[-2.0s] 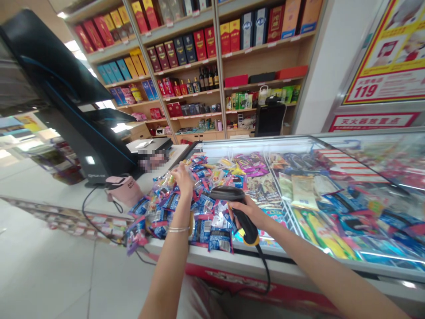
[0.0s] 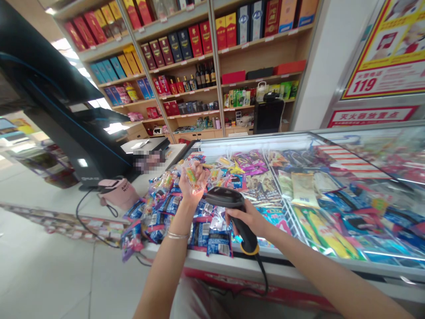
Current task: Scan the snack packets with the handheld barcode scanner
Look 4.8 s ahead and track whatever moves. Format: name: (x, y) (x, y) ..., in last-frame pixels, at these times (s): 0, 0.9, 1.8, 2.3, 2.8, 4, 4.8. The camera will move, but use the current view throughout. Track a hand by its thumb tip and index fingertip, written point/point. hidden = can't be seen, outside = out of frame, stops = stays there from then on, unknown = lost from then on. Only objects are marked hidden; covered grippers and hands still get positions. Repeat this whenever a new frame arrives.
black and yellow barcode scanner: (234, 208) (235, 209) (232, 211) (331, 243) outside outside (243, 199)
clear packet with yellow snack: (192, 175) (193, 176) (194, 175) (247, 176) hidden (365, 207) (365, 207)
left hand: (183, 164)/(197, 165) (185, 164)/(199, 166) (189, 163)/(202, 166) (241, 158)/(256, 164) unknown
right hand: (227, 211)/(227, 216) (226, 213)/(226, 215) (223, 214)/(230, 223) (321, 243)/(314, 252) outside outside (240, 190)/(236, 199)

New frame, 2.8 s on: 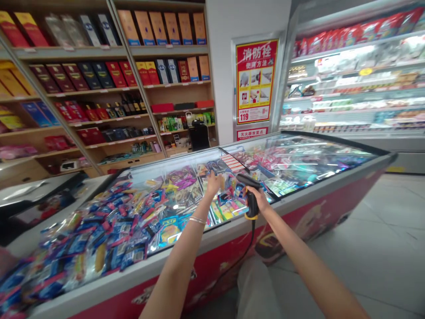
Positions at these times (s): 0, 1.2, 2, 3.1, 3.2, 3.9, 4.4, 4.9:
black and yellow barcode scanner: (250, 190) (247, 181) (155, 208) (157, 205) (156, 204) (158, 203) (156, 203) (182, 185)
blue and pink snack packet: hidden hidden (123, 200) (126, 194) (126, 193) (131, 192) (130, 193) (140, 185)
right hand: (248, 186)/(245, 190) (245, 178)/(241, 181) (151, 202)/(150, 211) (151, 202)/(152, 208) (151, 202)/(152, 208) (151, 201)/(153, 210) (149, 202)/(149, 209) (177, 182)/(177, 188)

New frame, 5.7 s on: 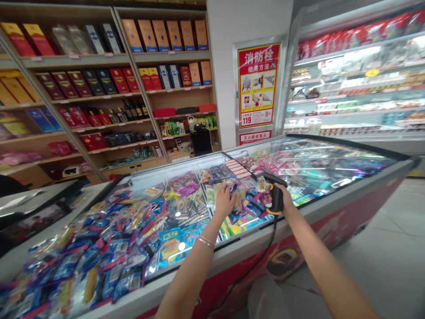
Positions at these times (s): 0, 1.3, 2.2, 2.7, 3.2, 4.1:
black and yellow barcode scanner: (276, 190) (191, 190) (176, 210) stops
clear packet with yellow snack: hidden hidden (134, 203) (126, 197) stops
left hand: (235, 192)/(232, 183) (126, 201)/(127, 199) (131, 203)/(132, 209) (123, 199)/(125, 207) (122, 198)/(123, 197) (124, 199)/(126, 201)
right hand: (274, 183)/(271, 187) (185, 190)/(187, 191) (165, 213)/(170, 215) stops

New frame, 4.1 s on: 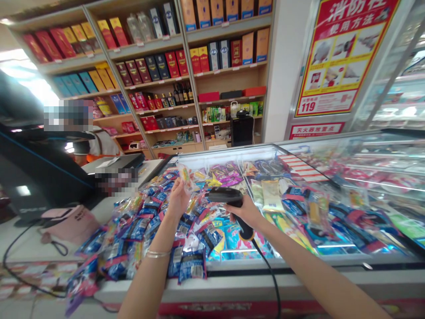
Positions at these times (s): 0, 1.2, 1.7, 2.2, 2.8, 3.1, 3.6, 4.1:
black and yellow barcode scanner: (234, 205) (321, 203) (405, 224) (401, 222) (392, 215) (286, 187) (230, 207) (229, 207)
clear packet with yellow snack: (185, 176) hidden (303, 189) (306, 194) hidden hidden hidden hidden
right hand: (223, 207)/(227, 212) (308, 196)/(309, 198) (383, 212)/(389, 219) (382, 212)/(386, 218) (377, 203)/(379, 209) (277, 182)/(280, 184) (220, 205)/(222, 206) (221, 206)/(223, 207)

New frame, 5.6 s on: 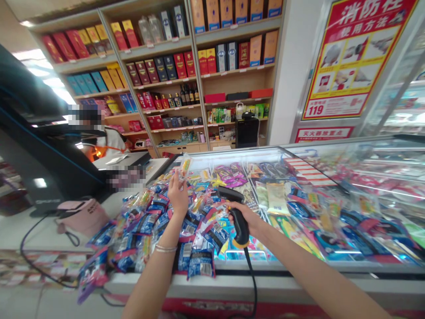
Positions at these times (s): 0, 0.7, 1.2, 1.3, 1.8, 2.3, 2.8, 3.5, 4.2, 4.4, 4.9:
black and yellow barcode scanner: (236, 209) (235, 208) (235, 209) (236, 209) (236, 208) (286, 195) (408, 227) (418, 232) (373, 208) (301, 194) (227, 205)
clear packet with yellow snack: (185, 166) (201, 169) (202, 170) (202, 170) (201, 170) (217, 162) (301, 186) (302, 192) hidden hidden hidden
left hand: (184, 181)/(177, 168) (194, 184)/(194, 171) (196, 184)/(195, 171) (196, 184)/(196, 171) (196, 185)/(194, 171) (212, 179)/(208, 163) (299, 199)/(291, 181) (300, 204)/(303, 192) (254, 181)/(258, 175) (209, 176)/(212, 172) (180, 189)/(181, 189)
right hand: (227, 203)/(226, 205) (227, 203)/(228, 206) (227, 204)/(228, 207) (228, 203)/(228, 207) (228, 203)/(229, 206) (277, 187)/(279, 191) (388, 214)/(396, 219) (401, 218)/(405, 223) (355, 199)/(360, 203) (290, 188)/(294, 191) (219, 199)/(220, 204)

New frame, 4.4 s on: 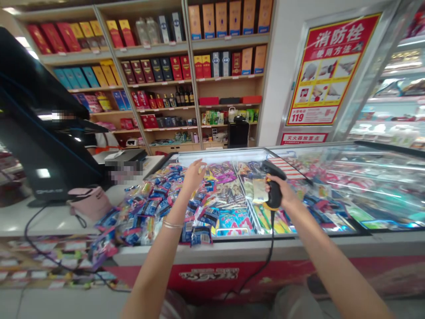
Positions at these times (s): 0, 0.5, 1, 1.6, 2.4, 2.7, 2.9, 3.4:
black and yellow barcode scanner: (274, 181) (219, 192) (219, 194) (220, 194) (215, 198) stops
left hand: (204, 168)/(207, 165) (178, 181)/(178, 181) (181, 189)/(178, 183) (178, 170)/(173, 171) (179, 173)/(178, 177) stops
right hand: (267, 177)/(269, 179) (212, 187)/(213, 191) (214, 190)/(213, 193) (214, 189)/(212, 191) (209, 200)/(212, 204) (209, 200)/(212, 204) (208, 201)/(212, 204) (209, 197)/(213, 201)

